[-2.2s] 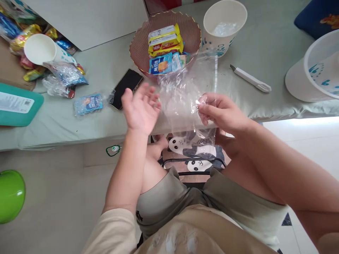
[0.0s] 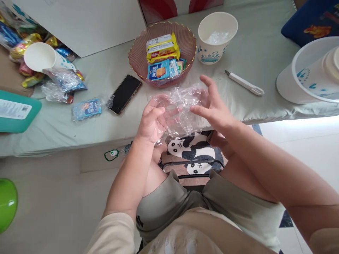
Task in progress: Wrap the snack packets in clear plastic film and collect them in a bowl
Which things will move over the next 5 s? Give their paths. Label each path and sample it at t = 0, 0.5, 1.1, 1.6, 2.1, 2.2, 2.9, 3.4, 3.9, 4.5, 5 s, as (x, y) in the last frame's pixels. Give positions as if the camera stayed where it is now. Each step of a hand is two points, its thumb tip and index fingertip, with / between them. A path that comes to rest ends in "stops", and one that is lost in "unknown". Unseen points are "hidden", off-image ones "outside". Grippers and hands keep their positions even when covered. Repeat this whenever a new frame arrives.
clear plastic film: (181, 111) (179, 111) (182, 115) (185, 111) (188, 110) (188, 111) (182, 111) (183, 105) (184, 100) (185, 104) (182, 110)
left hand: (169, 107)/(166, 98) (158, 94)/(155, 97) (166, 95)/(169, 106) (163, 108)/(163, 92) (163, 100)/(160, 105) (167, 101)/(165, 110) (156, 94)/(157, 104) (175, 104)/(169, 104) (176, 104)/(175, 101) (169, 102)/(167, 102) (169, 112)/(169, 103)
right hand: (183, 111)/(187, 86) (193, 105)/(197, 105) (198, 92)/(190, 105) (209, 83)/(195, 92) (210, 82)/(197, 93) (209, 82)/(196, 93) (209, 83)/(196, 92) (203, 88)/(201, 89) (191, 107)/(194, 107) (200, 99)/(200, 101) (198, 108)/(198, 97)

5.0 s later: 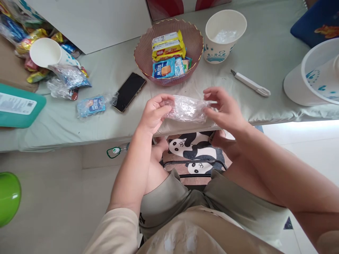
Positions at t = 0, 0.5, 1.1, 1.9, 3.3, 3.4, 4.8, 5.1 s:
clear plastic film: (187, 109) (190, 116) (188, 112) (193, 106) hidden hidden hidden hidden
clear plastic film: (94, 106) (94, 106) (94, 106) (94, 106) (94, 106) (94, 106) (163, 113) (177, 112)
bunch of blue snack packets: (91, 107) (91, 107) (91, 107) (91, 107) (91, 107) (91, 107) (164, 102) (171, 105)
left hand: (174, 111)/(174, 102) (169, 104)/(170, 97) (190, 110)/(187, 109) (193, 109)/(190, 106) (87, 95)/(105, 109) (87, 98)/(104, 110) (154, 94)/(152, 94) (168, 96)/(165, 96)
right hand: (203, 108)/(203, 97) (189, 127)/(196, 130) (195, 112)/(194, 107) (193, 111)/(196, 112) unknown

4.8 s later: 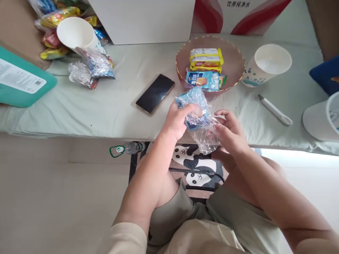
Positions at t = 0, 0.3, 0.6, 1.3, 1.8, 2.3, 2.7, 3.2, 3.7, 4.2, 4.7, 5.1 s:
clear plastic film: (200, 121) (210, 123) (224, 132) (225, 117) (226, 120) (216, 115) (216, 111) (201, 104) (224, 121) (221, 122) (225, 123) (225, 118)
bunch of blue snack packets: (194, 109) (199, 112) (206, 119) (217, 117) (220, 117) (214, 115) (216, 112) (203, 105) (228, 122) (218, 119) (225, 122) (234, 121)
white utility knife: (276, 111) (276, 111) (276, 111) (276, 111) (275, 107) (273, 108) (223, 116) (224, 129) (266, 110) (272, 115) stops
left hand: (202, 102)/(193, 101) (208, 106)/(202, 104) (213, 110)/(213, 111) (238, 121)/(221, 109) (234, 115)/(216, 110) (225, 109)/(205, 109) (223, 104)/(207, 107) (203, 95)/(191, 99) (231, 112)/(213, 112) (211, 109)/(205, 106) (209, 109)/(209, 112) (191, 104)/(189, 102)
right hand: (214, 124)/(214, 117) (235, 134)/(223, 117) (228, 138)/(234, 119) (221, 124)/(230, 119) (264, 110)/(267, 106) (275, 106)/(267, 111) (221, 121)/(223, 130) (224, 133)/(235, 145) (257, 115)/(257, 107) (239, 139)/(233, 143) (252, 131)/(245, 135) (277, 121)/(268, 115)

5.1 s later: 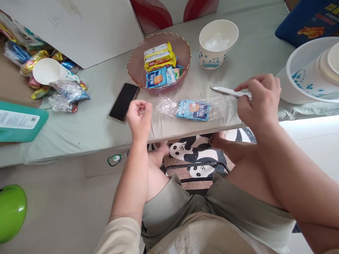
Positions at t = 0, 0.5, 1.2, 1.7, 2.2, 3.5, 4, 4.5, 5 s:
clear plastic film: (191, 109) (187, 107) (178, 110) (177, 108) (178, 110) (183, 112) (180, 107) (181, 113) (183, 110)
bunch of blue snack packets: (193, 110) (193, 110) (189, 115) (187, 115) (187, 114) (180, 116) (181, 114) (197, 96) (180, 40)
left hand: (152, 106)/(149, 104) (157, 100)/(159, 109) (148, 104)/(148, 108) (148, 102)/(149, 106) (153, 100)/(147, 98) (166, 122)/(168, 103) (172, 120)/(173, 110) (176, 123)/(173, 110) (177, 124)/(174, 109)
right hand: (239, 100)/(229, 96) (213, 102)/(204, 99) (195, 121)/(190, 104) (200, 118)/(198, 120) (191, 134)/(195, 136) (180, 126)/(175, 109) (178, 127)/(177, 109) (196, 103)/(193, 93) (174, 45)/(168, 22)

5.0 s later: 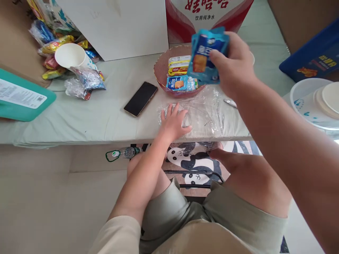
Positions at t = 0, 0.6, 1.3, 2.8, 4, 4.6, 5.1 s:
clear plastic film: (196, 115) (199, 125) (206, 120) (202, 122) (202, 119) (193, 114) (178, 145)
bunch of blue snack packets: (208, 55) (184, 78) stops
left hand: (189, 127)/(187, 113) (196, 138)/(191, 120) (194, 114)/(191, 109) (169, 102)/(163, 105) (166, 109)/(167, 107) (171, 110)/(161, 94) (168, 138)/(152, 111)
right hand: (207, 58)/(204, 39) (222, 107)/(223, 100) (231, 105)/(222, 104) (234, 107)/(230, 102) (226, 108)/(219, 100) (211, 120)/(205, 106) (196, 139)/(194, 138)

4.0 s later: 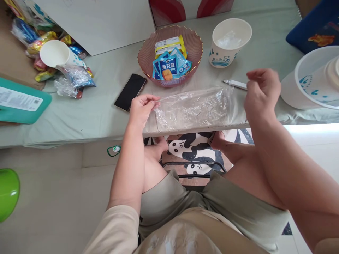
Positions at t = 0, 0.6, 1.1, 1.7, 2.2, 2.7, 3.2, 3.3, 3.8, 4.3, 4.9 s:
clear plastic film: (193, 109) (182, 105) (159, 139) (197, 113) (189, 107) (191, 112) (185, 106) (187, 105) (188, 100) (188, 103) (186, 107)
left hand: (155, 102)/(155, 99) (157, 102)/(146, 86) (144, 133)/(119, 105) (192, 124)/(191, 123) (184, 115)/(182, 115) (176, 106)/(178, 98) (169, 102)/(171, 96) (170, 96)/(173, 97) (173, 95)/(174, 100) (176, 104)/(173, 105) (177, 113)/(178, 102)
right hand: (216, 95)/(209, 87) (203, 109)/(196, 95) (181, 132)/(180, 130) (204, 115)/(213, 118) (209, 116)/(218, 90) (208, 108)/(218, 82) (202, 92)/(205, 79) (194, 99)/(199, 85) (195, 96)/(205, 99) (198, 100)/(197, 97) (198, 110)/(199, 100)

